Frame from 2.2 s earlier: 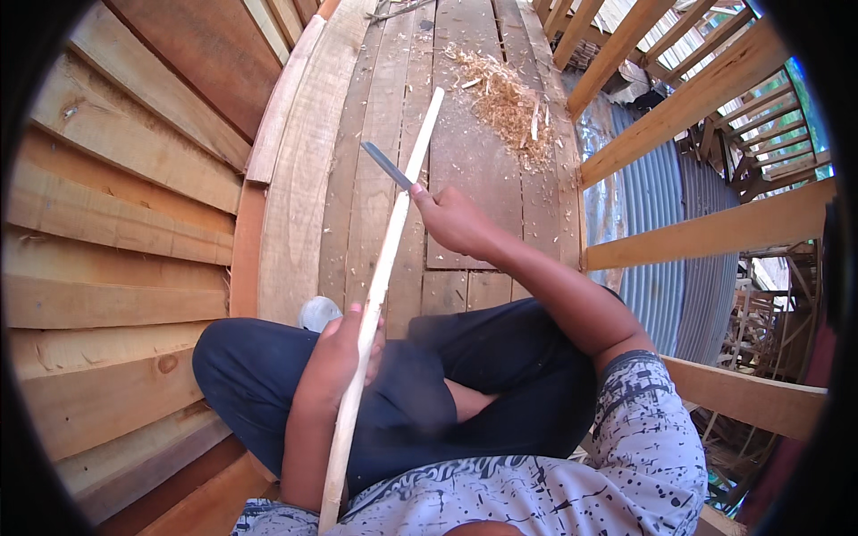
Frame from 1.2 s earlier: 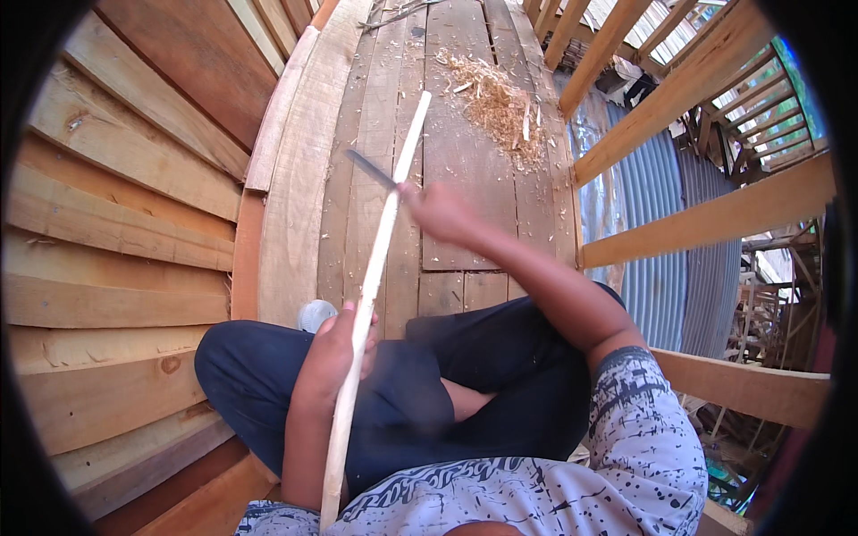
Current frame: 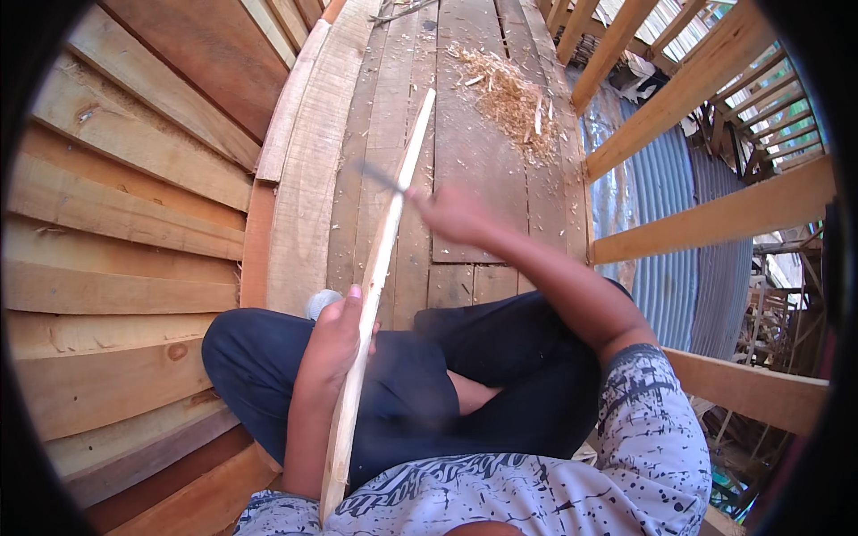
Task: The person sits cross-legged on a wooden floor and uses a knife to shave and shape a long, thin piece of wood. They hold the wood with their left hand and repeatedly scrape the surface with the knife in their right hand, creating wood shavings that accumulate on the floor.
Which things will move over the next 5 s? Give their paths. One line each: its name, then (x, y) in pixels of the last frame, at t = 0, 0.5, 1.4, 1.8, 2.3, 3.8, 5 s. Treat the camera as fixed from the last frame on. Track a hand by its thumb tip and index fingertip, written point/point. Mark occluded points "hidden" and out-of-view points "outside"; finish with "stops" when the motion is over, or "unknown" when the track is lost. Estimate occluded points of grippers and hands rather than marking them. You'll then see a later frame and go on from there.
long pale wooden stick: (375, 276) (375, 276) (315, 266) (358, 280) (377, 279) (365, 293) (373, 289)
metal knife: (394, 186) (399, 176) (406, 271) (399, 256) (400, 217) (395, 167) (399, 165)
left hand: (355, 281)/(375, 310) (351, 284)/(377, 307) (286, 287)/(332, 297) (324, 301)/(371, 315) (341, 305)/(387, 321) (334, 312)/(380, 327) (337, 313)/(382, 327)
right hand: (404, 196)/(440, 235) (407, 192)/(439, 232) (442, 254)/(431, 248) (429, 240)/(407, 241) (425, 218)/(413, 207) (425, 164)/(411, 158) (429, 160)/(417, 150)

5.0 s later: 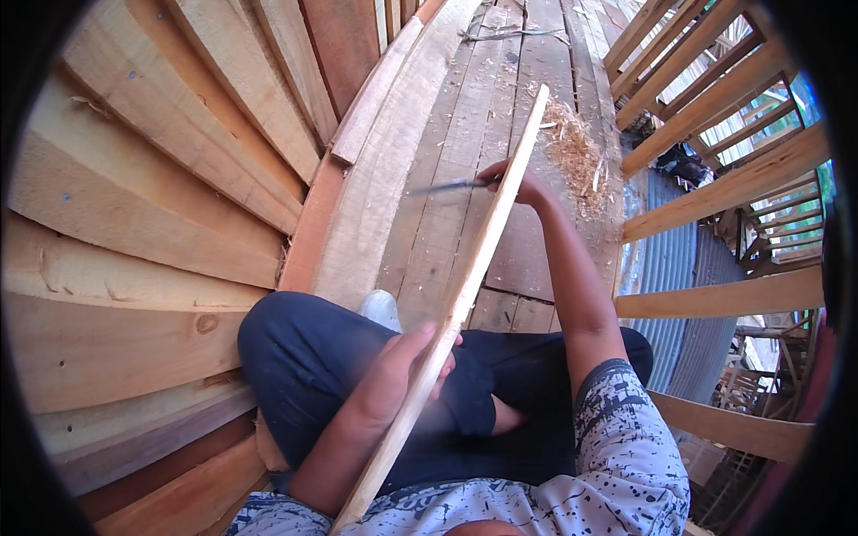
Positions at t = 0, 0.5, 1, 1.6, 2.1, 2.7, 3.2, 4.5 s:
metal knife: (459, 185) (455, 222) (475, 166) (476, 170) (515, 144) (482, 165) (466, 145) (519, 139)
right hand: (489, 189)/(479, 176) (481, 215)/(470, 206) (498, 199)/(488, 177) (512, 200)/(496, 184) (544, 189)/(524, 163) (518, 187)/(496, 169) (495, 168)/(485, 150) (551, 191)/(533, 161)

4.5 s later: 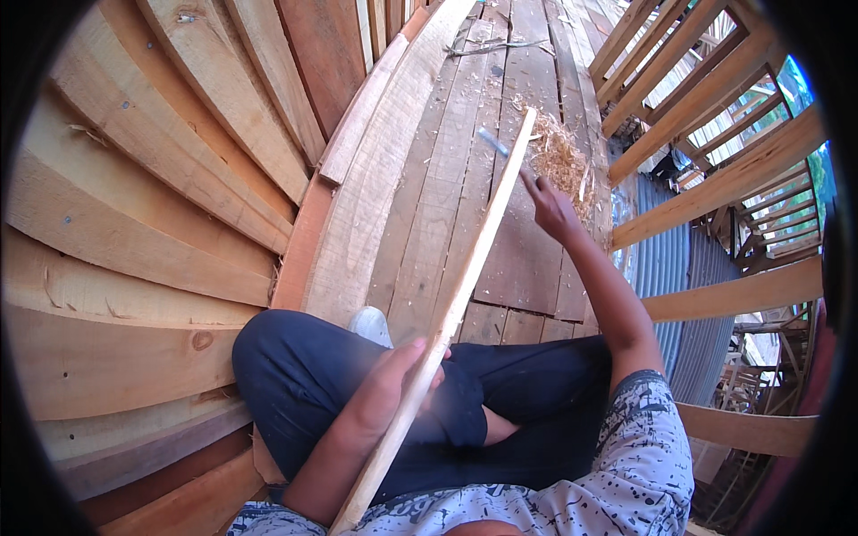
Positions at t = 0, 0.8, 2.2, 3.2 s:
long pale wooden stick: (453, 315) (416, 298) (414, 300) (422, 297)
metal knife: (505, 151) (483, 261) (497, 148) (497, 141)
left hand: (415, 336)/(448, 356) (382, 318)/(422, 334) stops
right hand: (540, 202)/(520, 173) (533, 252)/(503, 250) (518, 191)/(510, 164) (514, 174)/(503, 150)

